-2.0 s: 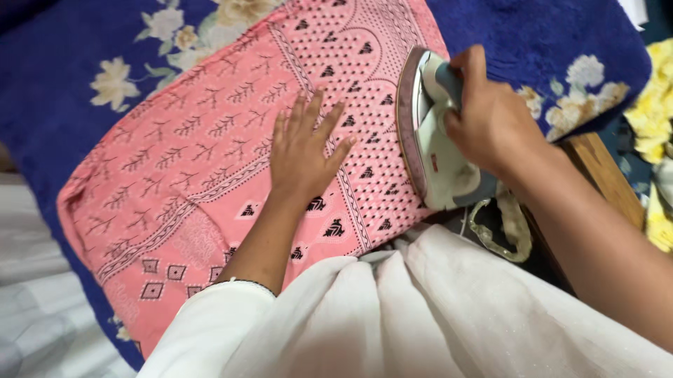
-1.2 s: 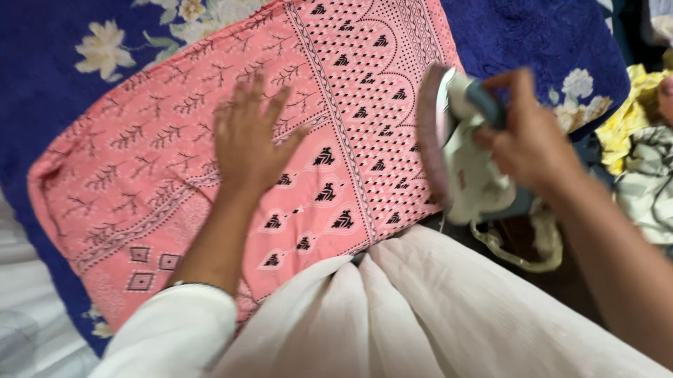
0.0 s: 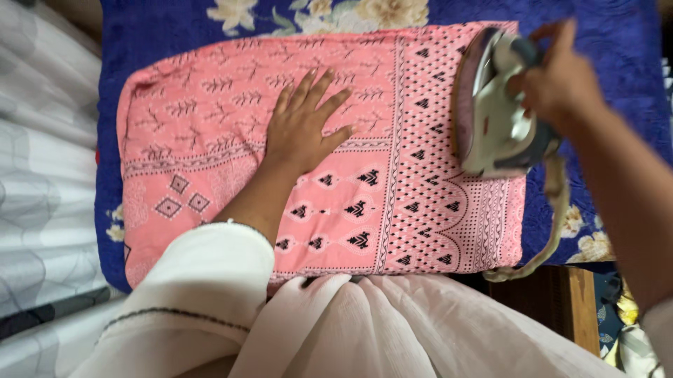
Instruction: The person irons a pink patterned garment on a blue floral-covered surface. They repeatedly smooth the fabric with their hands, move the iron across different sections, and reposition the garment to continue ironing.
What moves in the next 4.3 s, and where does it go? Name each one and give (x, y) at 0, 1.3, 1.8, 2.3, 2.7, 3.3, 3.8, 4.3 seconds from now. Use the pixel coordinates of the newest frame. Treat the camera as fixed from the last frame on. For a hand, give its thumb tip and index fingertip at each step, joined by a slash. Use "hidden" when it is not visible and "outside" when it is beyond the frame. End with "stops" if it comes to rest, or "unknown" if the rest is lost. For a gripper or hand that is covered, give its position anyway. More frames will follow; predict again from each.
white and teal clothes iron: (500, 107) outside outside outside (658, 143) stops
pink patterned garment: (316, 163) (316, 163) (316, 163) (316, 163) (316, 163) (361, 142) (356, 204) (344, 194)
left hand: (351, 130)/(348, 89) (356, 164)/(344, 126) (351, 155)/(337, 121) (353, 169)/(337, 132) (324, 140)/(307, 108) (276, 80)/(240, 32) (255, 226)/(250, 204) (219, 238)/(239, 215)
right hand: (515, 88)/(543, 39) outside (643, 186)/(652, 188) (646, 188)/outside (492, 191)/(517, 175) (486, 44)/(543, 2) (472, 207)/(486, 166) (481, 217)/(485, 189)

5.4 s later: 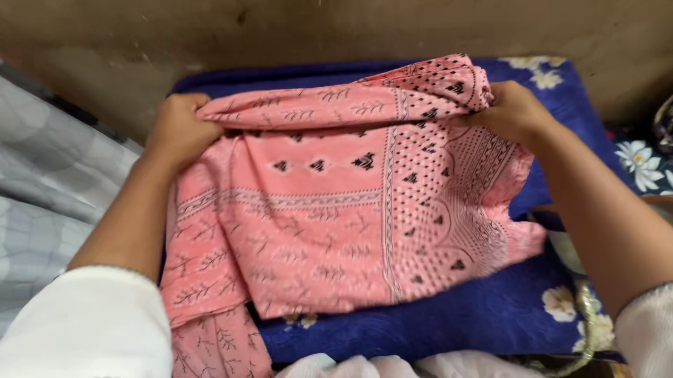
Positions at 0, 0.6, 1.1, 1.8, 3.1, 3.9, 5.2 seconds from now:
pink patterned garment: (342, 189) (361, 172) (355, 187) (339, 202) (256, 217) (304, 210) (318, 216)
left hand: (225, 123)/(216, 120) (268, 71)/(254, 77) (267, 116)/(243, 102) (167, 313)/(181, 313) outside (218, 314)/(167, 305) (159, 315)/(154, 302)
right hand: (458, 126)/(464, 106) (492, 37)/(493, 35) (400, 201)/(421, 171) (341, 295)/(344, 252) (266, 336)/(265, 327) (491, 278)/(522, 267) (543, 296)/(555, 297)

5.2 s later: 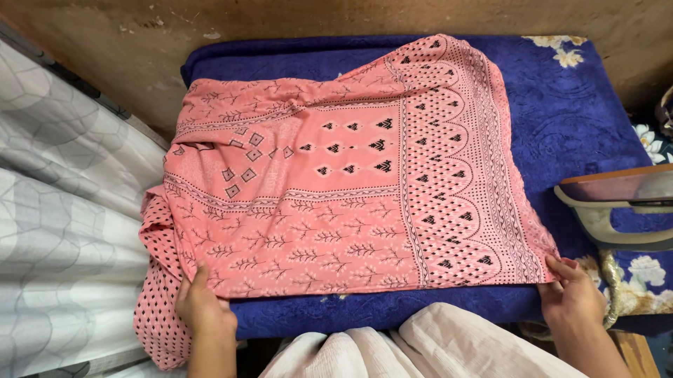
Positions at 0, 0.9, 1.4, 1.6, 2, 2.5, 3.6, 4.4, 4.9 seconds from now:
pink patterned garment: (347, 178) (343, 187) (334, 189) (338, 189) (336, 186) (331, 172) (329, 179) (333, 152) (328, 162)
left hand: (204, 261)/(197, 252) (268, 181)/(256, 154) (306, 112)/(305, 103) (300, 110)/(299, 107) (300, 101)/(293, 94) (305, 64)/(295, 43) (270, 295)/(264, 314) (324, 226)/(329, 218) (326, 251)/(323, 245)
right hand: (554, 259)/(566, 259) (457, 203)/(469, 179) (372, 109)/(368, 105) (372, 77)/(376, 67) (378, 81)/(380, 76) (377, 78)/(386, 47) (510, 250)/(539, 239) (520, 176)/(502, 165) (520, 226)/(512, 226)

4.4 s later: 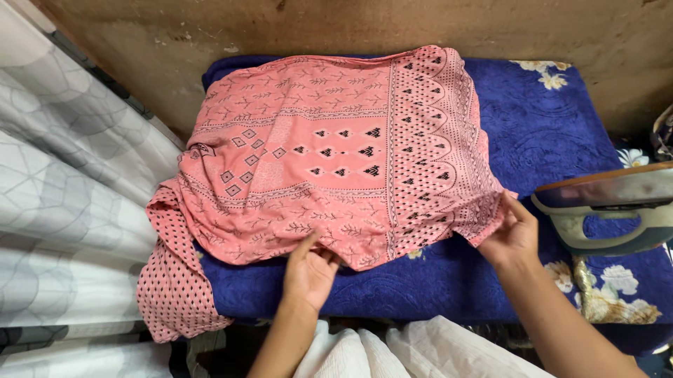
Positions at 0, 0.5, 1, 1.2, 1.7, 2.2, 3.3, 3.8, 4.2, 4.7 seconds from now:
pink patterned garment: (326, 163) (323, 172) (330, 189) (326, 196) (325, 201) (327, 196) (322, 197) (308, 191) (352, 171) (367, 154)
left hand: (314, 232)/(320, 225) (316, 257)/(314, 252) (260, 266)/(238, 265) (239, 271)/(228, 264) (229, 300)/(224, 291) (232, 298)/(229, 294) (325, 261)/(324, 240) (413, 204)/(435, 190) (446, 137)/(475, 127) (420, 127)/(435, 119)
right hand: (503, 193)/(487, 182) (506, 243)/(498, 243) (521, 257)/(520, 256) (515, 263)/(519, 261) (536, 284)/(546, 268) (518, 289)/(537, 286) (448, 225)/(464, 204) (455, 195)/(465, 179) (445, 175)/(451, 164) (449, 169)/(459, 165)

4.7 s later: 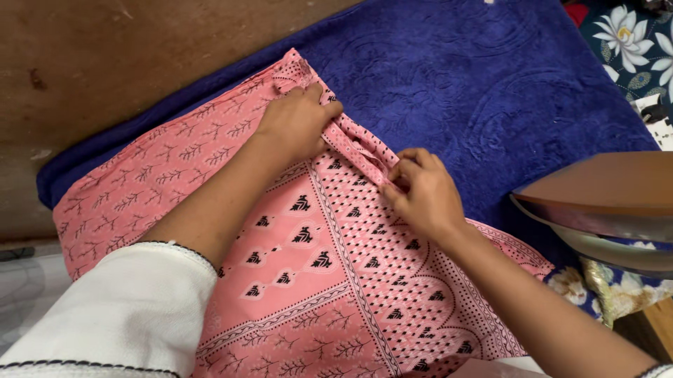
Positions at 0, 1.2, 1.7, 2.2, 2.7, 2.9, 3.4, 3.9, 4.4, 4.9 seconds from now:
white and teal clothes iron: (610, 210) (610, 210) (610, 210) (610, 210) (610, 210) (610, 210) (610, 210) (610, 210) (578, 235) (424, 349)
pink patterned garment: (279, 242) (296, 226) (312, 235) (255, 277) (260, 314) (262, 318) (257, 362) (251, 374) (251, 374) outside
right hand: (385, 187)/(393, 173) (440, 183)/(431, 138) (396, 236)/(405, 199) (528, 279)/(535, 260) (542, 285)/(542, 283) (548, 283)/(548, 282) (562, 310)/(559, 305) (582, 290)/(645, 298) (569, 270)/(605, 254) (415, 343)/(433, 331)

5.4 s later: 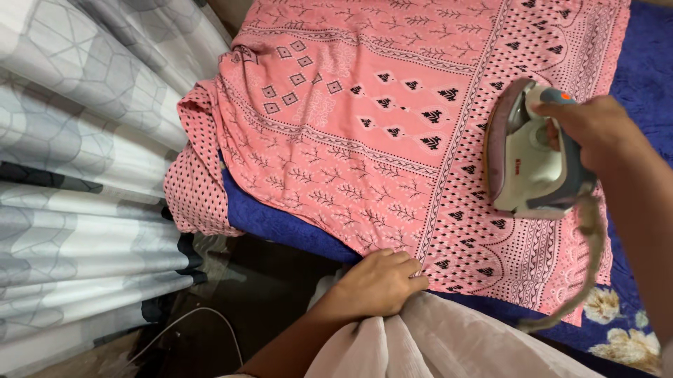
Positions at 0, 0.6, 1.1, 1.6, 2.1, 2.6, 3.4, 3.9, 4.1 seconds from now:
white and teal clothes iron: (533, 155) (441, 202) (408, 144) (393, 166) (415, 167) (406, 141) (381, 141) (346, 201) (344, 201)
pink patterned garment: (379, 131) (353, 131) (350, 132) (367, 120) (374, 126) (369, 128) (391, 124) (384, 140) (382, 143)
left hand: (408, 294)/(415, 285) (233, 157)/(171, 168) (229, 167)/(172, 135) (218, 184)/(197, 160) (284, 89)/(278, 76) (244, 72)/(247, 71) (256, 177)/(218, 151) (208, 162)/(201, 166) (207, 167)/(201, 173)
right hand: (537, 113)/(550, 129) (420, 197)/(431, 198) (403, 113)/(412, 129) (384, 167)/(399, 158) (407, 151)/(425, 165) (400, 123)/(414, 135) (369, 133)/(383, 134) (331, 202)/(347, 194) (326, 194)/(347, 192)

